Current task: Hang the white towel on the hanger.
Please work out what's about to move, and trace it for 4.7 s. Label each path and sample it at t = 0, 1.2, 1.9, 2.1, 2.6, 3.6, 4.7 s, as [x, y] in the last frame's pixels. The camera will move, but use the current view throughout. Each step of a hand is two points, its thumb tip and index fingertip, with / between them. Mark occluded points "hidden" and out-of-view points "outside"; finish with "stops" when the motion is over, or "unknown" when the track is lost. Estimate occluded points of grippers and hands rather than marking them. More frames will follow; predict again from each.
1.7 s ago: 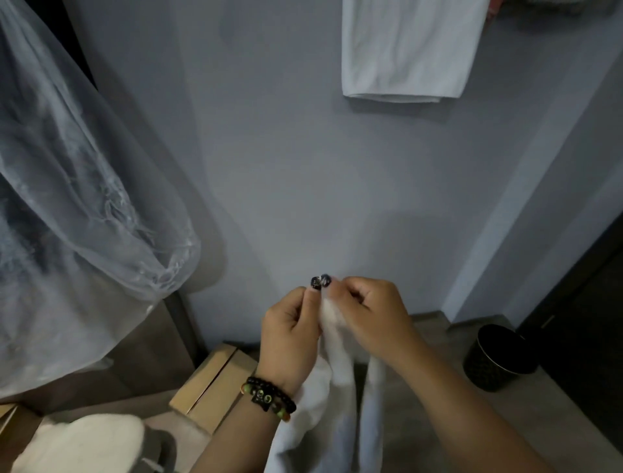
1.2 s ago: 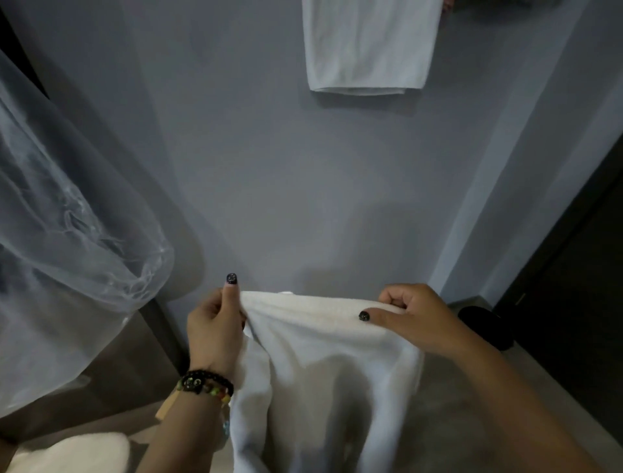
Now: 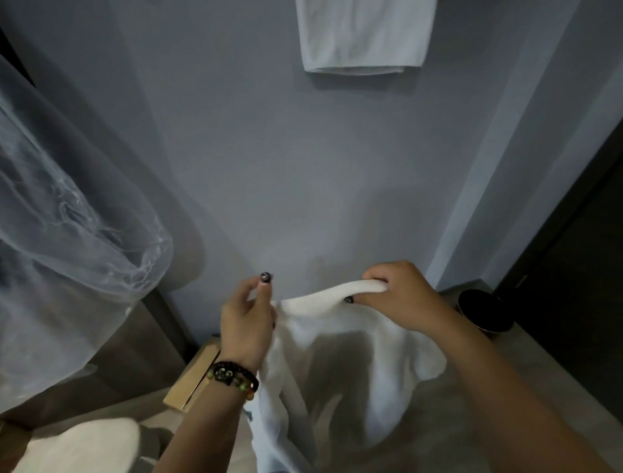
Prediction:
white towel: [341, 371] [295, 392] [308, 373] [303, 375] [292, 395] [316, 323] [311, 279]
left hand: [263, 275]/[275, 278] [303, 305]/[290, 308] [294, 305]/[288, 275] [285, 309]/[274, 270] [282, 321]/[261, 296] [326, 290]/[313, 292] [201, 245]/[209, 272]
right hand: [349, 295]/[365, 297] [338, 334]/[331, 328] [293, 298]/[288, 297] [294, 295]/[291, 290] [295, 306]/[295, 297] [294, 180]/[303, 181] [422, 91]/[428, 95]

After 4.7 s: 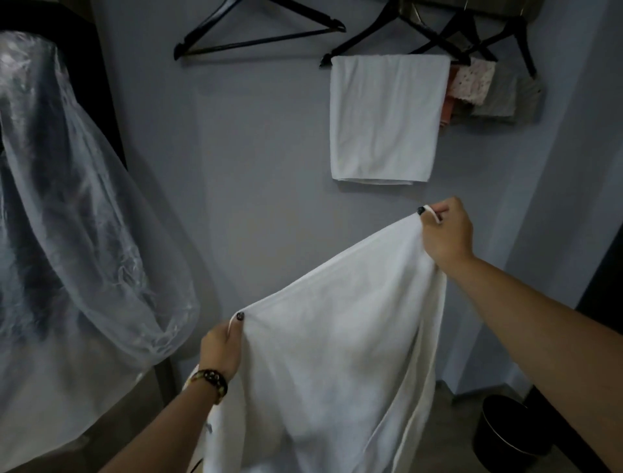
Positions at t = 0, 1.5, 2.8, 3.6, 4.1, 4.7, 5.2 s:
white towel: [331, 356] [364, 429] [331, 372] [295, 304] [317, 285] [320, 302] [321, 301]
left hand: [236, 315]/[239, 340] [316, 404]/[310, 424] [312, 331]/[315, 333] [286, 273]/[288, 274] [309, 257]/[310, 251] [281, 258]/[282, 256] [235, 269]/[232, 273]
right hand: [425, 209]/[430, 213] [390, 349]/[406, 357] [332, 331]/[329, 329] [309, 281]/[309, 285] [317, 261]/[324, 261] [350, 293]/[356, 276] [393, 285]/[398, 277]

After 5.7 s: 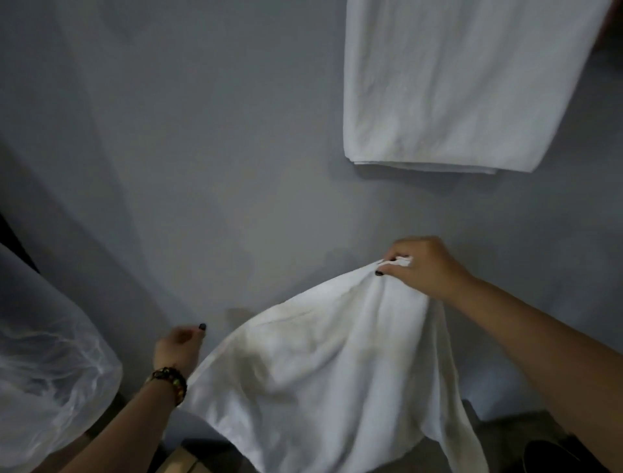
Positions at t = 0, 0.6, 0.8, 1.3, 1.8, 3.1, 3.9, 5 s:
white towel: [336, 371] [372, 388] [377, 409] [320, 432] [311, 432] [324, 302] [285, 313] [328, 346]
left hand: [203, 328]/[204, 336] [376, 292]/[371, 293] [391, 308]/[388, 327] [330, 328]/[325, 344] [305, 295]/[295, 325] [163, 118]/[165, 153] [57, 133]/[64, 169] [277, 228]/[258, 275]
right hand: [379, 269]/[390, 266] [345, 270]/[370, 262] [382, 276]/[402, 270] [346, 358]/[348, 355] [329, 376]/[324, 364] [410, 235]/[412, 233] [411, 182]/[395, 174] [430, 317]/[432, 318]

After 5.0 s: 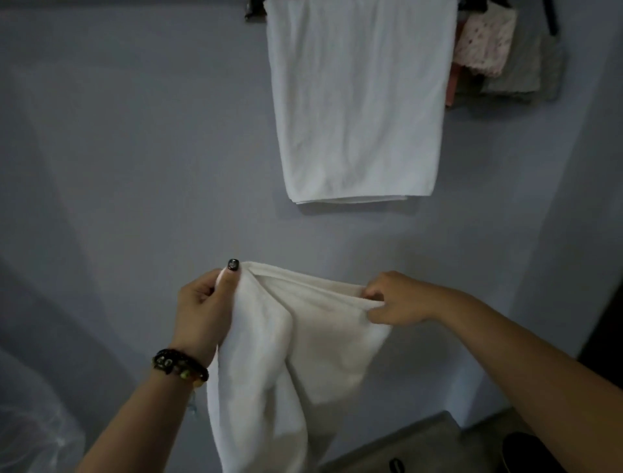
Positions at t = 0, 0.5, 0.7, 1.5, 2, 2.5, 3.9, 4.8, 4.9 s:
white towel: [287, 356] [273, 377] [279, 401] [280, 426] [263, 455] [258, 466] [237, 397] [277, 376] [279, 374]
left hand: [233, 263]/[221, 304] [118, 292]/[132, 325] [136, 341]/[147, 367] [243, 351]/[249, 377] [241, 358]/[264, 376] [237, 368]/[265, 378] [156, 290]/[153, 318] [162, 291]/[167, 322] [178, 283]/[181, 313]
right hand: [367, 318]/[370, 319] [377, 282]/[390, 295] [383, 315]/[389, 327] [292, 379]/[284, 362] [258, 386]/[260, 392] [256, 379]/[261, 378] [320, 412]/[338, 404] [349, 274]/[376, 273] [346, 272]/[369, 275]

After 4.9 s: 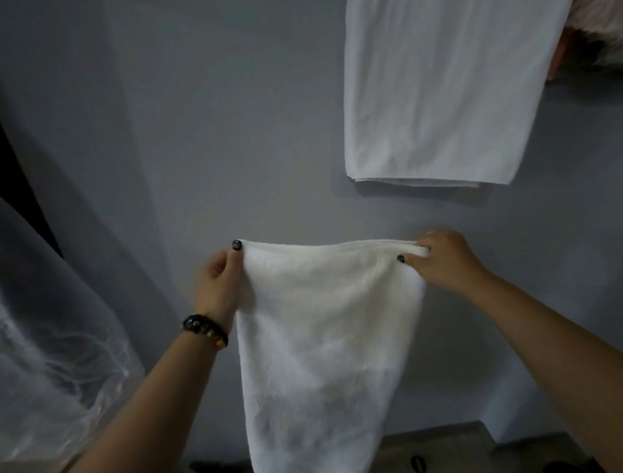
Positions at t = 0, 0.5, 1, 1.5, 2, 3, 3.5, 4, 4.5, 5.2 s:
white towel: [323, 346] [276, 381] [228, 432] [241, 439] [260, 439] [320, 376] [329, 364] [333, 346] [326, 255] [322, 240]
left hand: [238, 244]/[238, 272] [270, 265]/[276, 284] [208, 324]/[231, 346] [241, 359]/[259, 357] [253, 344]/[249, 344] [299, 373]/[287, 360] [290, 369]/[281, 367] [279, 378]/[276, 385] [262, 345]/[268, 336] [233, 283]/[226, 302]
right hand: [401, 256]/[427, 262] [285, 305]/[293, 284] [231, 358]/[235, 340] [265, 351]/[268, 357] [279, 349]/[278, 324] [329, 262]/[331, 254] [322, 238]/[324, 226] [353, 204]/[358, 200] [348, 86]/[355, 83] [365, 11]/[375, 10]

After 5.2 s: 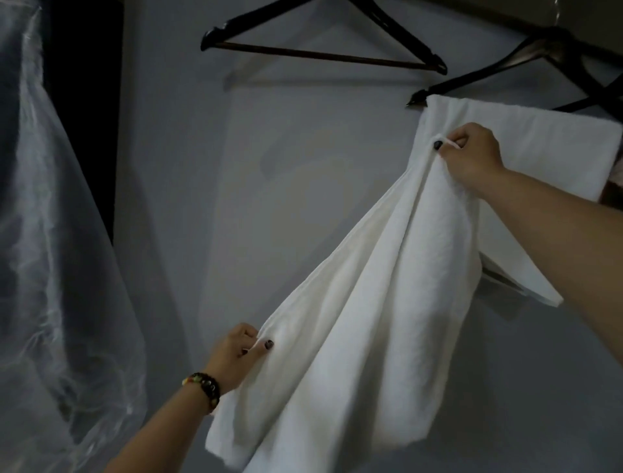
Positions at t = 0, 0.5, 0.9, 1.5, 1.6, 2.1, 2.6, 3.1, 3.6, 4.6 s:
white towel: [370, 322] [388, 309] [395, 316] [394, 311] [379, 325] [370, 342] [387, 347] [400, 439] [353, 419] [294, 255]
left hand: [269, 342]/[260, 363] [315, 384]/[306, 386] [310, 394]/[314, 394] [306, 373]/[305, 378] [288, 358]/[289, 367] [256, 308]/[250, 315] [346, 319]/[331, 283] [400, 333]/[396, 337] [324, 304]/[320, 315] [238, 174]/[225, 161]
right hand: [442, 142]/[449, 142] [436, 138]/[442, 134] [444, 135]/[451, 131] [458, 139]/[461, 138] [475, 152]/[479, 150] [509, 210]/[510, 212] [371, 203]/[398, 194] [402, 308]/[414, 313] [414, 393]/[437, 397] [381, 209]/[405, 214]

